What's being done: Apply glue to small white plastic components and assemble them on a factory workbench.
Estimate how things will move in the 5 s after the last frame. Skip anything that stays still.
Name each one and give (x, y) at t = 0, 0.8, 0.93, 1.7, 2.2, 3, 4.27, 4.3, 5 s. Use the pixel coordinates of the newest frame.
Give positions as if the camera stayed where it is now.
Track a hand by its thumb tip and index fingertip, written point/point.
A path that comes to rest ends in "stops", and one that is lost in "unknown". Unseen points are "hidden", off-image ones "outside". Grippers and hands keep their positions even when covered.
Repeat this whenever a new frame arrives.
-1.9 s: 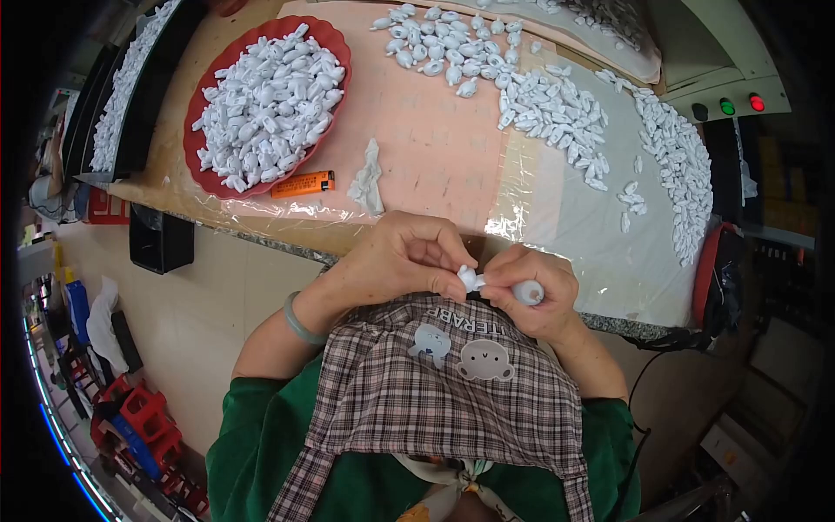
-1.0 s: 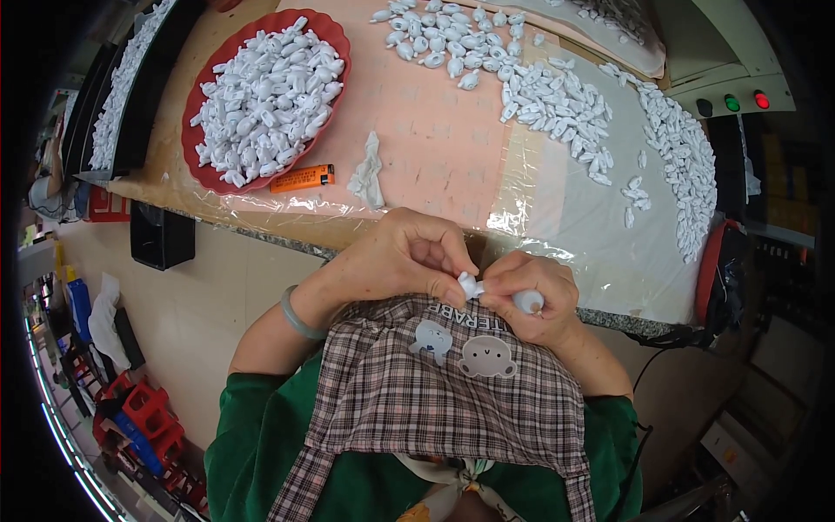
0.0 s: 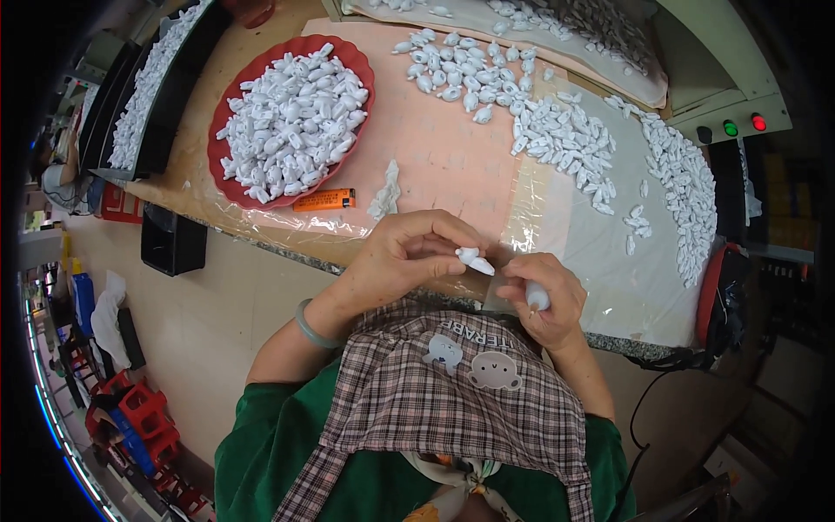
translucent glue bottle: (536, 296) (539, 286) (540, 285) (562, 254) (582, 248) (583, 275) (575, 275) (575, 275) (571, 282)
rounded white plastic part: (483, 115) hidden hidden (488, 206) (484, 231) (491, 244) (494, 252) (494, 252) (487, 252)
left hand: (462, 269)/(473, 246) (483, 125)/(490, 109) (486, 121)/(493, 109) (474, 201)/(491, 189) (482, 240)/(502, 213) (477, 243)/(499, 227) (480, 251)/(500, 237) (480, 251)/(500, 237) (477, 251)/(491, 238)
right hand: (499, 281)/(514, 268) (515, 275)/(523, 263) (518, 275)/(524, 263) (554, 256)/(562, 228) (574, 254)/(591, 224) (590, 288)/(605, 241) (578, 286)/(591, 245) (578, 286)/(592, 245) (566, 295)/(591, 258)

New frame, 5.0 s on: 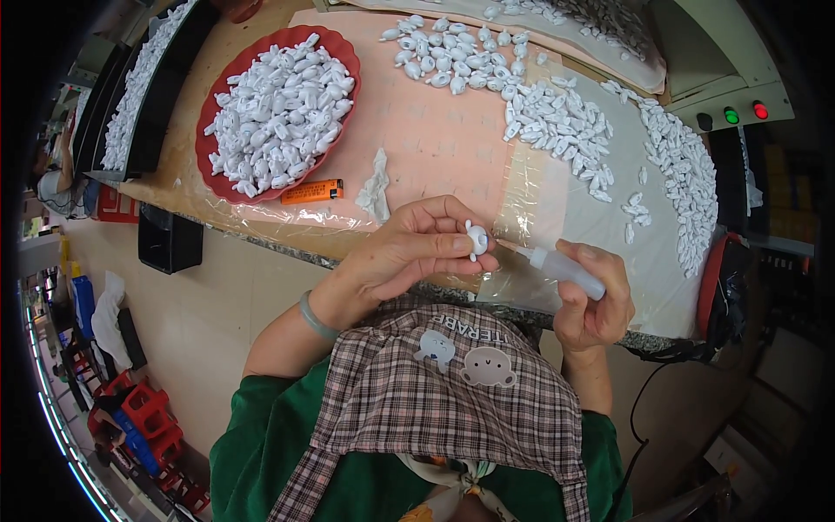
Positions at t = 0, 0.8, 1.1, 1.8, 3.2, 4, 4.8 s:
translucent glue bottle: (566, 271) (634, 225) (675, 231) (609, 205) (538, 277) (527, 317) (523, 310)
rounded white plastic part: (476, 240) (464, 229) (462, 230) (464, 232) (480, 258) (478, 297) (476, 279)
tapered white plastic part: hidden hidden hidden hidden (494, 261) (491, 300) (490, 282)
left hand: (466, 239)/(481, 226) (458, 232)/(467, 218) (457, 229)/(464, 220) (456, 233)/(463, 222) (475, 272)/(490, 242) (470, 312)/(488, 287) (471, 289)/(489, 270)
right hand: (561, 285)/(587, 246) (617, 225)/(640, 205) (662, 216)/(672, 208) (599, 205)/(609, 193) (502, 263)/(508, 258) (484, 305)/(501, 296) (485, 290)/(500, 278)

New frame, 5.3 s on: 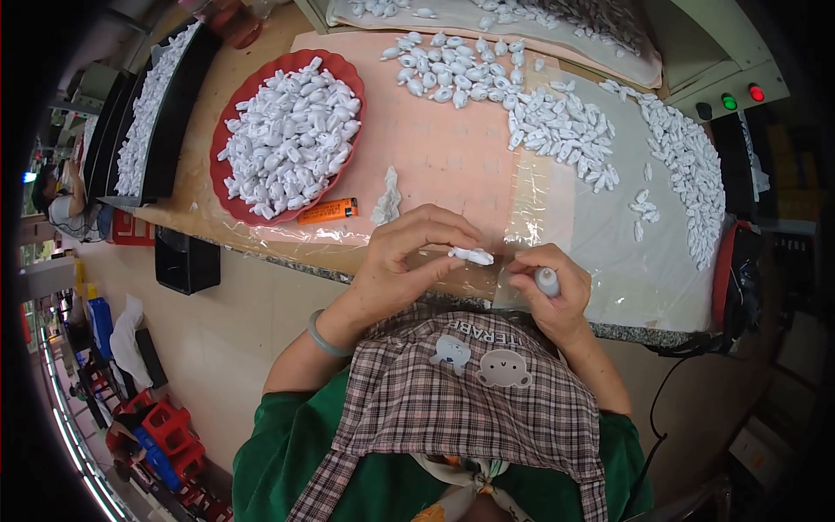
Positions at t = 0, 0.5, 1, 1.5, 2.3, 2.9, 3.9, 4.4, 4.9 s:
translucent glue bottle: (547, 281) (543, 277) (522, 278) (521, 278) (536, 258) (555, 260) (581, 262) (575, 268) (571, 269)
rounded white plastic part: (461, 253) (428, 226) (464, 271) (466, 269) hidden hidden hidden hidden hidden
tapered white plastic part: (481, 258) (449, 226) (483, 270) (483, 268) hidden hidden hidden hidden hidden
rounded white plastic part: hidden hidden hidden hidden hidden (471, 138) (480, 242) (483, 246) (484, 249)
left hand: (457, 265)/(469, 243) (428, 242)/(433, 213) (460, 283)/(467, 258) (459, 281)/(466, 257) (393, 102)/(408, 79) (462, 149)/(468, 127) (467, 247)/(489, 220) (467, 250)/(492, 226) (470, 251)/(493, 230)
right hand: (511, 274)/(521, 256) (506, 273)/(516, 253) (477, 276)/(490, 262) (480, 271)/(488, 266) (504, 254)/(511, 237) (524, 255)/(534, 227) (587, 270)/(596, 222) (578, 284)/(593, 230) (572, 282)/(585, 234)

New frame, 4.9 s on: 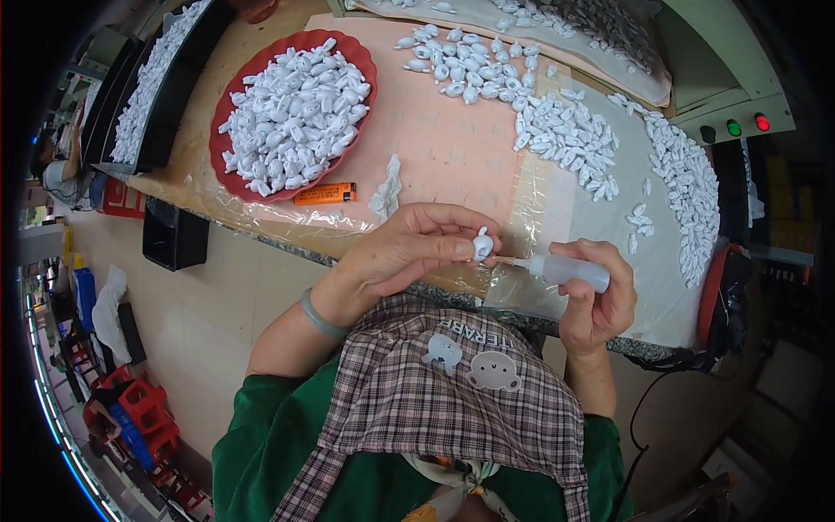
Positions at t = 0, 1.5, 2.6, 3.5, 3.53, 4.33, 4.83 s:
translucent glue bottle: (569, 271) (590, 237) (546, 207) (532, 282) (531, 288) (528, 330) (514, 299)
rounded white plastic part: (483, 244) (465, 230) (454, 227) (473, 267) (472, 273) (474, 303) (467, 271)
tapered white plastic part: hidden hidden (511, 206) (487, 271) (487, 277) (486, 306) (477, 275)
left hand: (469, 245)/(492, 227) (458, 232)/(463, 216) (444, 233)/(459, 213) (468, 281)/(478, 254) (468, 287)/(478, 260) (467, 324)/(479, 296) (465, 288)/(473, 265)
right hand: (569, 284)/(585, 238) (578, 241)/(597, 217) (507, 213)/(515, 199) (485, 276)/(499, 267) (484, 282)/(499, 273) (474, 318)/(494, 304) (473, 286)/(487, 268)

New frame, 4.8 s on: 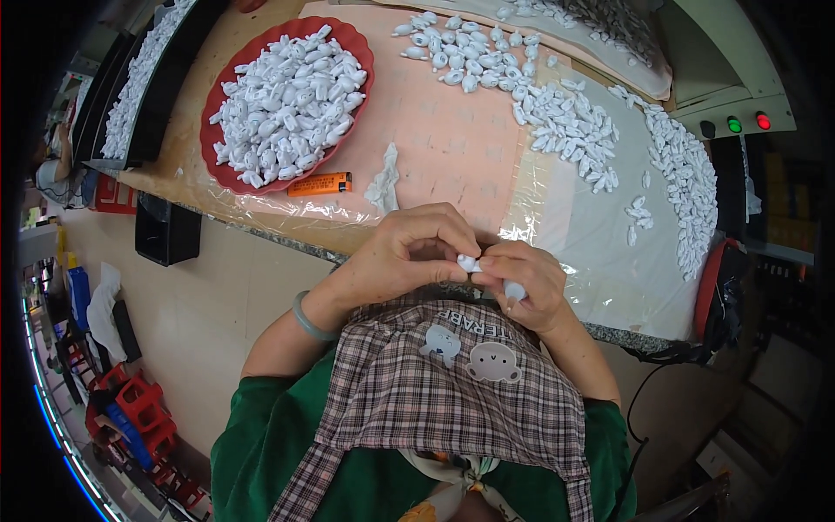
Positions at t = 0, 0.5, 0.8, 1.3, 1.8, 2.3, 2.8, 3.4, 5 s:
translucent glue bottle: (514, 291) (529, 261) (540, 261) (538, 260) (552, 249) (585, 236) (583, 261) (576, 262) (583, 186)
rounded white plastic part: (466, 262) (423, 210) hidden hidden hidden hidden hidden hidden hidden
tapered white plastic part: (476, 266) (444, 211) hidden hidden hidden hidden hidden hidden hidden
rounded white plastic part: (451, 77) (451, 77) (451, 77) (462, 109) (472, 144) (479, 215) (483, 230) (486, 235) (461, 223)
left hand: (464, 279)/(473, 256) (418, 219)/(422, 195) (311, 109)/(312, 74) (445, 81)/(449, 74) (470, 157)/(480, 133) (466, 217)/(488, 202) (470, 233)/(489, 218) (472, 238)/(492, 224) (456, 225)/(462, 211)
right hand: (472, 277)/(487, 259) (488, 257)/(504, 233) (507, 248)/(517, 234) (503, 248)/(517, 237) (527, 244)/(543, 217) (575, 239)/(592, 207) (587, 269)/(599, 225) (581, 271)/(594, 225) (570, 184)/(583, 167)

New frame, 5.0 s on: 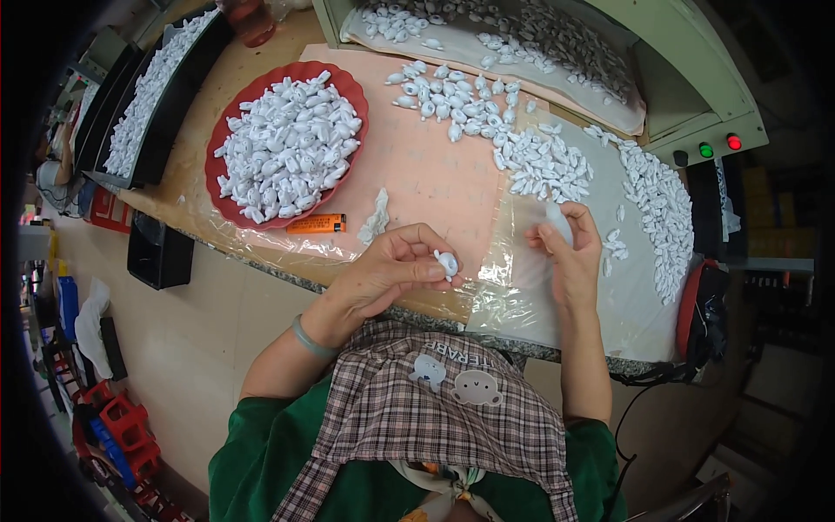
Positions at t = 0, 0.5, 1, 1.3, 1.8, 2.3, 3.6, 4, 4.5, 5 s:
translucent glue bottle: (558, 226) (536, 192) (559, 205) (516, 249) (515, 273) (502, 296) (501, 332) (499, 322) (514, 286) (520, 284)
rounded white plastic part: (446, 264) (459, 261) (459, 257) (438, 254) (446, 265) (448, 285) (450, 312) (449, 303) (406, 243) hidden
tapered white plastic part: hidden hidden (529, 200) (508, 222) (471, 268) (461, 290) (461, 315) (460, 306) (425, 243) hidden
left hand: (441, 265)/(447, 253) (451, 268)/(459, 254) (453, 264)/(460, 250) (432, 262)/(447, 245) (441, 272)/(454, 252) (446, 298)/(456, 275) (450, 326)/(458, 304) (449, 318)/(457, 296) (403, 256)/(408, 231) (352, 156)/(364, 128)
right hand: (546, 225)/(559, 208) (526, 190)/(538, 179) (536, 204)/(537, 195) (511, 227)/(510, 211) (480, 270)/(480, 262) (466, 292)/(468, 286) (464, 318)/(470, 309) (461, 312)/(469, 301) (482, 279)/(487, 268) (496, 274)/(500, 270)

